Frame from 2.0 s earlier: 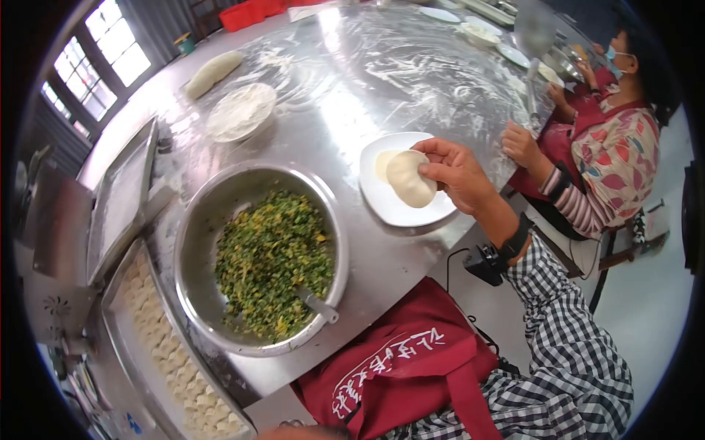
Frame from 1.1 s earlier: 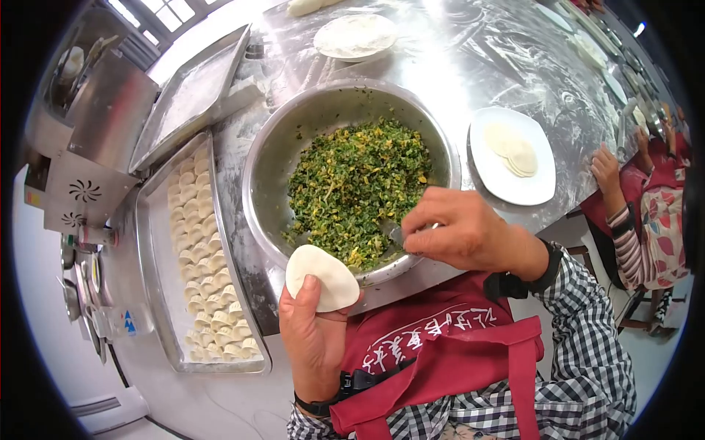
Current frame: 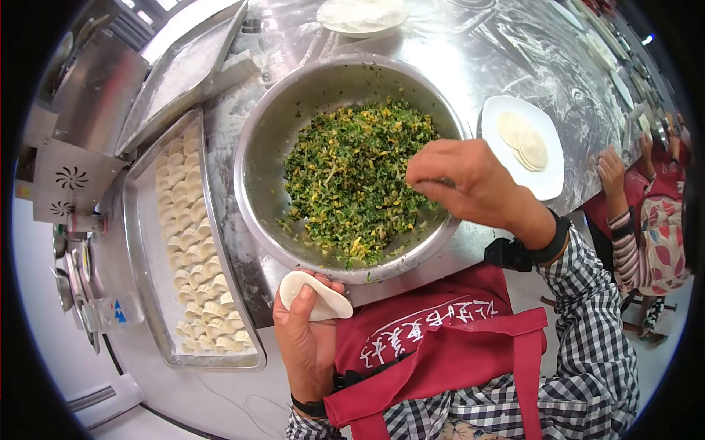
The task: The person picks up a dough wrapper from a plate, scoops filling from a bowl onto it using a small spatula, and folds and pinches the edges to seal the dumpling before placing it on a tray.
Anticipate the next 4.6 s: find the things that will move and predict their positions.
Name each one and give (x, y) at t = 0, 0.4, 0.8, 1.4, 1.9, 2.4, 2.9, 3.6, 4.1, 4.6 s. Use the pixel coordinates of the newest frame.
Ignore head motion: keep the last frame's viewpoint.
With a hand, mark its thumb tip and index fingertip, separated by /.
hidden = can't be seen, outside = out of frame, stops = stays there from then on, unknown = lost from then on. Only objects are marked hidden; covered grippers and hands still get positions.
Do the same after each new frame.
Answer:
round dough wrapper: (315, 297) (316, 297) (316, 296) (325, 291) (337, 273) (307, 290) (330, 297) (359, 304) stops
small metal spatula: (432, 184) (411, 211) (389, 204) (394, 188) (371, 279) (416, 215) (411, 218) (409, 237) (395, 300) (399, 254)
left hand: (308, 290)/(304, 273) (308, 289)/(306, 273) (309, 290)/(307, 274) (295, 281)/(313, 260) (304, 264)/(335, 235) (275, 286)/(295, 258) unknown
right hand: (422, 184)/(419, 178) (414, 214)/(408, 209) (390, 204)/(388, 204) (407, 169)/(398, 165) (422, 302)/(413, 294) (428, 220)/(419, 212) (417, 217)/(410, 218) (423, 231)/(412, 226) (434, 310)/(429, 305) (421, 258)/(416, 251)

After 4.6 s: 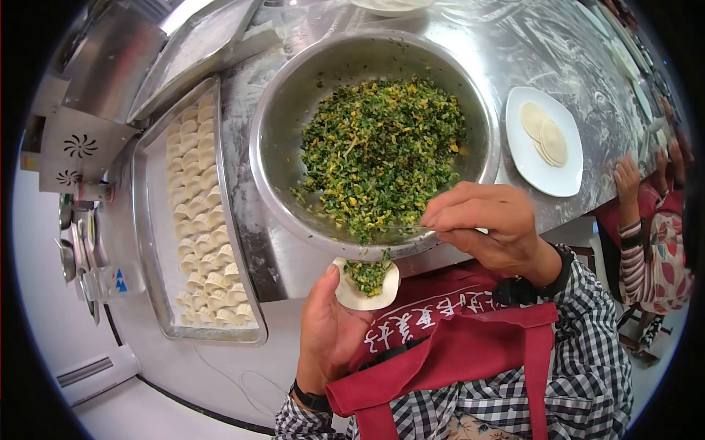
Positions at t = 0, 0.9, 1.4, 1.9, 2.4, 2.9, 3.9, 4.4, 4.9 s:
round dough wrapper: (366, 283) (361, 284) (367, 285) (366, 285) (357, 300) (362, 251) (379, 242) (366, 244) (344, 235)
small metal spatula: (421, 230) (427, 261) (453, 216) (439, 226) (444, 219) (449, 226) (436, 226) (438, 238) (438, 185)
left hand: (332, 266)/(361, 246) (325, 271)/(352, 248) (330, 270)/(358, 250) (330, 270)/(360, 256) (322, 285)/(357, 267) (314, 238)/(355, 208) (333, 226)/(374, 200) (326, 227)/(368, 202) (307, 224)/(337, 191)
right hand: (442, 236)/(439, 228) (462, 268)/(459, 264) (480, 216)/(470, 212) (471, 218)/(458, 212) (469, 220)/(461, 211) (494, 207)/(484, 196) (490, 227)/(487, 216) (483, 256)/(483, 249) (464, 198)/(460, 193)

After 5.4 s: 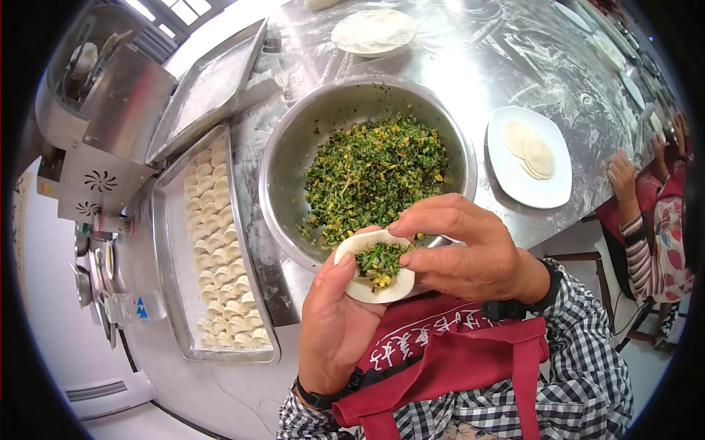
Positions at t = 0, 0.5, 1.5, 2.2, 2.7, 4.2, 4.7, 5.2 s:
round dough wrapper: (376, 266) (390, 283) (378, 276) (375, 280) (380, 277) (395, 275) (387, 273) (398, 277)
left hand: (345, 257)/(371, 229) (420, 295)/(394, 239) (397, 284)/(371, 244) (404, 284)/(372, 238) (399, 283)/(373, 237) (404, 290)/(384, 242) (393, 282)/(376, 236) (398, 289)/(385, 242)
right hand: (421, 277)/(417, 259) (403, 275)/(408, 265) (404, 270)/(413, 256) (397, 272)/(404, 252) (401, 266)/(407, 250) (395, 276)/(403, 256) (395, 277)/(402, 265) (397, 273)/(396, 255)

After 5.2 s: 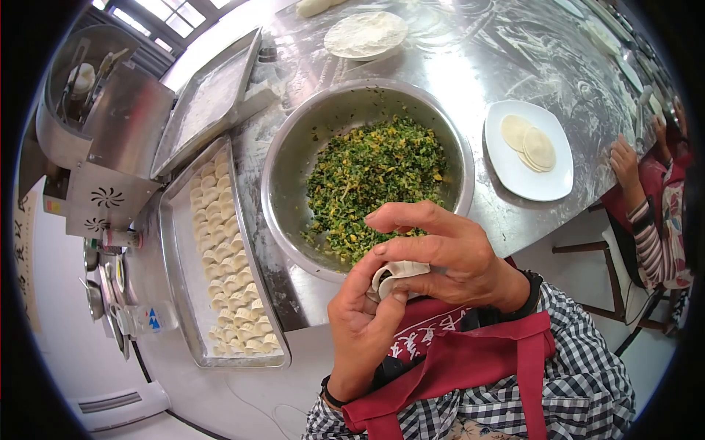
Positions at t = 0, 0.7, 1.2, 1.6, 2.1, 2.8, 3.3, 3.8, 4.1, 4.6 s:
round dough wrapper: (397, 278) (388, 276) (389, 277) (385, 268) (387, 270) (388, 270) (379, 265) (381, 269) (384, 270) (377, 267)
left hand: (398, 291)/(383, 245) (401, 286)/(382, 241) (404, 284)/(385, 239) (396, 279)/(377, 238) (400, 280)/(379, 240) (403, 279)/(381, 236) (384, 278)/(372, 237) (392, 278)/(368, 239) (396, 278)/(374, 241) (389, 279)/(368, 240)
right hand: (395, 275)/(392, 257) (395, 277)/(396, 263) (399, 280)/(399, 269) (392, 274)/(395, 261) (395, 276)/(396, 266) (401, 272)/(401, 258) (386, 272)/(392, 257) (388, 275)/(395, 259) (391, 274)/(398, 258) (385, 281)/(389, 264)

